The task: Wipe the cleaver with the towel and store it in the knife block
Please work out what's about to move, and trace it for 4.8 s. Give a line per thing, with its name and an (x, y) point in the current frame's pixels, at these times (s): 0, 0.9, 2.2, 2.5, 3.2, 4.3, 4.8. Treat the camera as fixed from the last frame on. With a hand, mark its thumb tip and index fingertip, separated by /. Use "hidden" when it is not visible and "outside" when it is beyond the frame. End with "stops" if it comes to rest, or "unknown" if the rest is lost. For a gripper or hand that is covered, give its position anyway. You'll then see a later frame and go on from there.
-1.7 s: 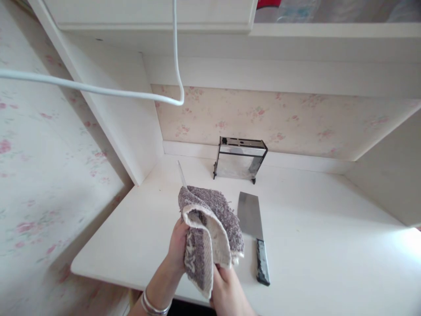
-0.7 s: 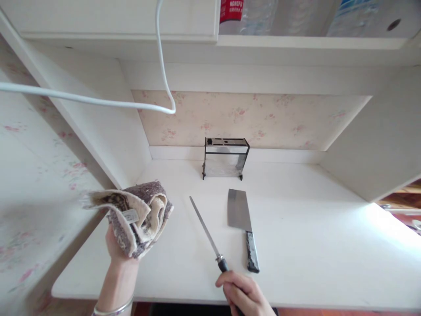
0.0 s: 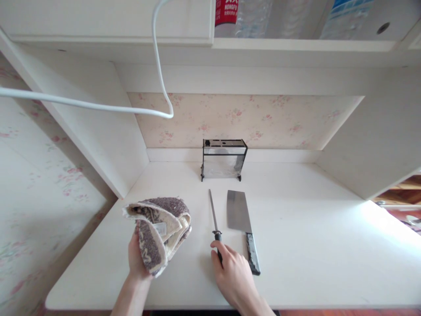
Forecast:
gray-brown patterned towel: (161, 230) (168, 232) (180, 246) (222, 248) (294, 238) stops
steel cleaver: (242, 223) (242, 223) (242, 223) (242, 223) (242, 223) (241, 223) (260, 194)
left hand: (144, 222)/(163, 205) (155, 224)/(175, 208) unknown
right hand: (217, 250)/(211, 248) (206, 256)/(205, 248) (218, 253)/(216, 233) (233, 241)/(231, 226) unknown

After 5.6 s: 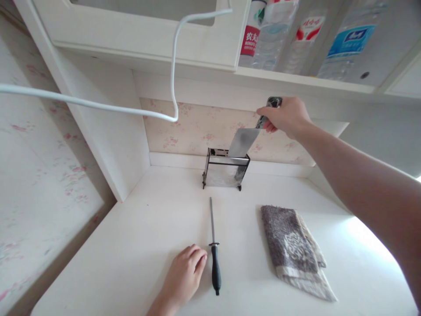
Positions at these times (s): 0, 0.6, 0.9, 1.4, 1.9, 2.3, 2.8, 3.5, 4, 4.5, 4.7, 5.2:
black-handled honing steel: (214, 244) (214, 244) (214, 244) (214, 244) (214, 244) (214, 244) (214, 244) (218, 153) (227, 124) (231, 121) (232, 129) (229, 150)
steel cleaver: (249, 135) (250, 135) (251, 133) (248, 138) (245, 153) (245, 156) (244, 152) stops
left hand: (204, 256)/(209, 259) (204, 256)/(209, 259) (205, 256)/(209, 259) (204, 256)/(209, 260) (204, 255)/(209, 258) (205, 254)/(210, 256) (207, 265)/(222, 267) (221, 146)/(215, 139) (231, 114)/(230, 107) (236, 111)/(237, 103) (238, 120)/(236, 109) (236, 145)/(237, 139)
right hand: (258, 113)/(264, 118) (260, 109)/(266, 114) (260, 109)/(267, 114) (254, 114)/(262, 120) (243, 139)/(248, 144) (240, 148)/(244, 152) (255, 167)/(253, 168) (278, 203)/(274, 203) stops

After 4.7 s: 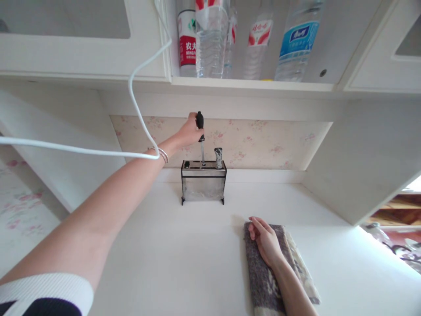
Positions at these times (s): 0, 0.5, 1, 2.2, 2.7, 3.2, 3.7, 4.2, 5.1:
gray-brown patterned towel: (273, 270) (273, 270) (273, 270) (273, 270) (273, 270) (273, 270) (293, 278) (268, 269) (268, 269)
black-handled honing steel: (202, 140) (204, 162) (205, 162) (227, 161) (260, 164) stops
steel cleaver: (219, 162) (219, 162) (219, 162) (244, 161) (279, 164) stops
metal knife block with black frame: (203, 182) (203, 182) (203, 182) (226, 179) (256, 182) stops
left hand: (203, 131)/(201, 120) (208, 157)/(209, 150) (208, 158)/(205, 147) (214, 198)/(214, 174) unknown
right hand: (254, 219)/(250, 219) (254, 218)/(250, 219) (255, 219)/(251, 220) (245, 178)/(246, 164) (277, 182)/(278, 169) (275, 190)/(283, 181) (283, 258)/(280, 242) (243, 231)/(245, 229) (185, 238)/(182, 246)

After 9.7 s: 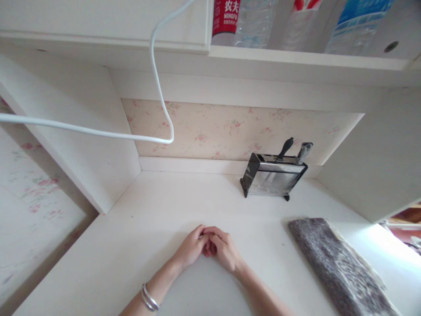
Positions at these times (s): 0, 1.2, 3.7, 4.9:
black-handled honing steel: (281, 156) (281, 156) (281, 156) (211, 128)
metal knife block with black frame: (273, 176) (273, 176) hidden (208, 175)
right hand: (209, 234)/(202, 235) (214, 233)/(207, 234) (236, 169)/(233, 169) (219, 236)/(215, 243)

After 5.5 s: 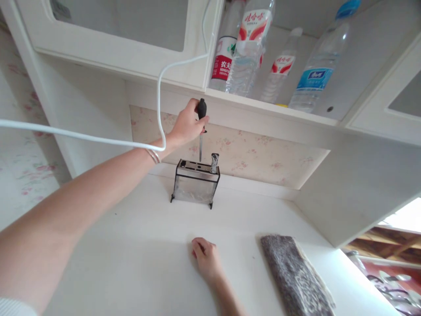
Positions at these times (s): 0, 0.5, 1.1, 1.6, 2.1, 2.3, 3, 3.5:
black-handled honing steel: (201, 131) (140, 198) (92, 247) (89, 244) (89, 247) (87, 249) (84, 256) (85, 255)
steel cleaver: (214, 167) (214, 167) (214, 167) (213, 170) (223, 147) (222, 145) (111, 257) (121, 246)
left hand: (208, 119)/(205, 110) (126, 227)/(138, 224) (77, 279)/(79, 266) (70, 274)/(70, 259) (70, 273)/(74, 258) (68, 277)/(72, 261) (70, 273)/(72, 267) (72, 271)/(75, 268)
right hand: (195, 241)/(191, 247) (193, 242)/(190, 247) (210, 162)/(220, 159) (204, 169)/(210, 171) (230, 127)/(238, 137) (224, 132)/(232, 136) (119, 283)/(109, 278) (118, 271)/(113, 267)

